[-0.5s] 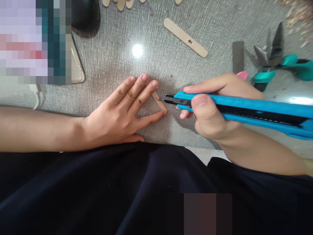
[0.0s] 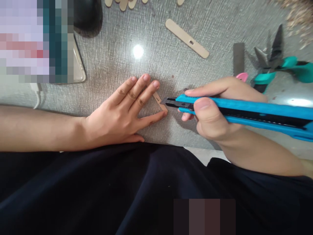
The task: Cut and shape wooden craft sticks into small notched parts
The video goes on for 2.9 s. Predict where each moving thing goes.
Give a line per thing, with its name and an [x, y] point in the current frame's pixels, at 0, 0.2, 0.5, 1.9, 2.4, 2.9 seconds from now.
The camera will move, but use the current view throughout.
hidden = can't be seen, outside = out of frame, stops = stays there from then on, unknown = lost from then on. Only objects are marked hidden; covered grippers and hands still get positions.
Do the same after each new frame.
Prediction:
blue utility knife: hidden hidden [242, 113] [221, 134] [219, 133] hidden

